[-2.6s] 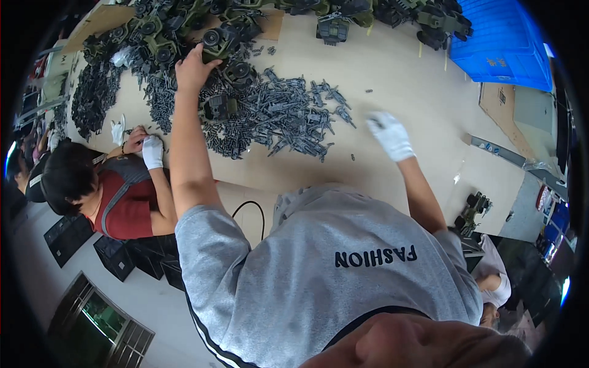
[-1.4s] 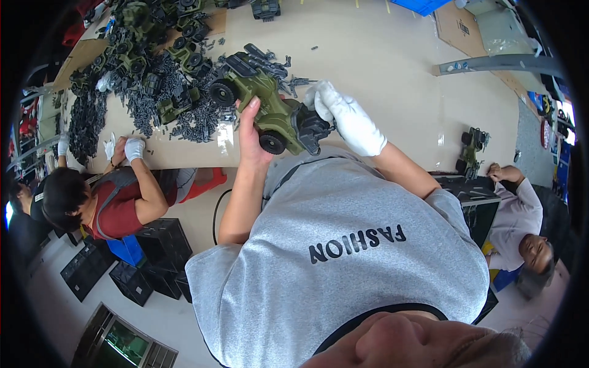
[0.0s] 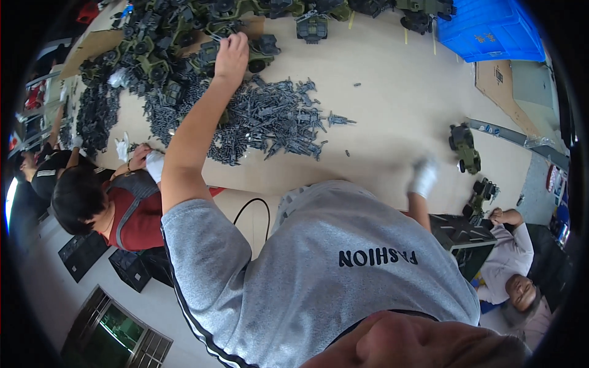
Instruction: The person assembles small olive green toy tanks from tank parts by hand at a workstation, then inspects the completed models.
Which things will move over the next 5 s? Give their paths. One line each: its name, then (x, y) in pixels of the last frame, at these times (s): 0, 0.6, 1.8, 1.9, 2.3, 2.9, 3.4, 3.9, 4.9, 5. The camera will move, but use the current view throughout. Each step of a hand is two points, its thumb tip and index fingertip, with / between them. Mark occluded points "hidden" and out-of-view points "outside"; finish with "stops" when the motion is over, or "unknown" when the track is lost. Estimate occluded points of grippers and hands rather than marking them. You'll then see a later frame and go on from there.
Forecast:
olive green toy vehicle: (245, 53) (325, 146) (281, 202) (283, 203) (301, 211) (321, 197) (464, 170) (479, 205) stops
olive green toy vehicle: hidden hidden hidden hidden hidden hidden (214, 66) (219, 65) (320, 134) (327, 134)
gray plastic toy gun part: (340, 120) (366, 101) (381, 200) (381, 196) (363, 206) (379, 193) hidden hidden hidden hidden
gray plastic toy gun part: hidden hidden hidden hidden hidden hidden hidden (305, 93) (391, 155) (386, 184)
left hand: (245, 51)/(247, 36) (297, 147)/(314, 122) (274, 187)/(292, 176) (274, 189)/(288, 173) (293, 197)/(302, 176) (332, 196)/(318, 167) (257, 80)/(250, 75) (219, 61)/(213, 72) (306, 152)/(307, 121) (312, 149)/(314, 124)
right hand: (429, 163)/(423, 162) (371, 107)/(361, 97) (368, 210)/(363, 222) (373, 197)/(361, 216) (358, 213)/(341, 207) (383, 177)/(353, 172) (466, 180)/(462, 174) (311, 94)/(305, 87) (394, 143)/(375, 143) (394, 164)/(374, 174)

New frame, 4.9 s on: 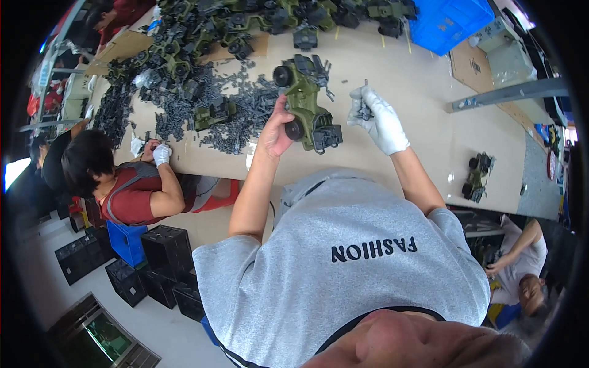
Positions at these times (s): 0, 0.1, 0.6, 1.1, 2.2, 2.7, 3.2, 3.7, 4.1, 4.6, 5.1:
olive green toy vehicle: (306, 101) (312, 106) (317, 115) (327, 113) (460, 147) stops
olive green toy vehicle: (214, 114) (214, 114) (214, 114) (214, 114) (214, 114) (214, 104) (255, 105) (285, 121) (285, 129) (294, 120) (431, 127)
gray plastic toy gun part: (364, 105) (363, 124) (362, 145) (367, 140) hidden hidden hidden hidden hidden hidden hidden
gray plastic toy gun part: hidden hidden hidden hidden hidden (300, 110) (345, 105) (350, 144) (345, 147) (357, 155) hidden
left hand: (293, 112)/(294, 91) (300, 113)/(301, 97) (315, 118)/(311, 104) (322, 114)/(310, 94) (206, 125)/(211, 127) (212, 100)/(220, 104) (253, 106)/(264, 97) (293, 123)/(293, 112) (303, 125)/(299, 114) (327, 140)/(312, 117) (339, 81)/(322, 73)
right hand: (364, 93)/(350, 98) (365, 103)/(352, 118) (365, 122)/(350, 132) (371, 111)/(345, 119) (451, 146)/(446, 146) (310, 113)/(297, 106) (339, 85)/(333, 96) (343, 106)/(341, 135) (349, 118)/(334, 128) (358, 123)/(337, 125) (440, 145)/(436, 141)

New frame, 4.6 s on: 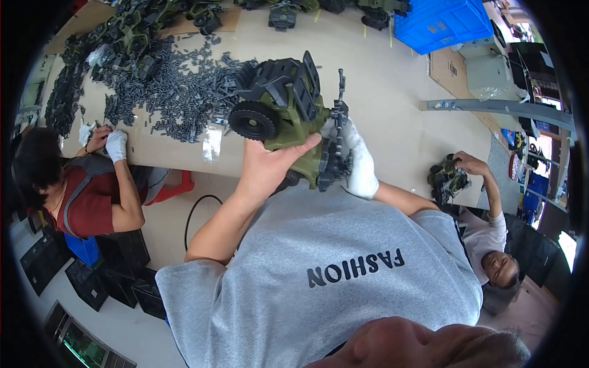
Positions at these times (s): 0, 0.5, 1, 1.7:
olive green toy vehicle: (291, 118) (411, 128) (447, 115) (447, 115)
olive green toy vehicle: (283, 16) (283, 16) (283, 16) (225, 111)
left hand: (316, 141)/(299, 110) (318, 69)/(298, 58) (283, 14)/(278, 21) (172, 160)/(184, 124)
right hand: (351, 123)/(323, 121) (414, 145)/(409, 140) (338, 90)/(339, 84) (268, 114)/(257, 99)

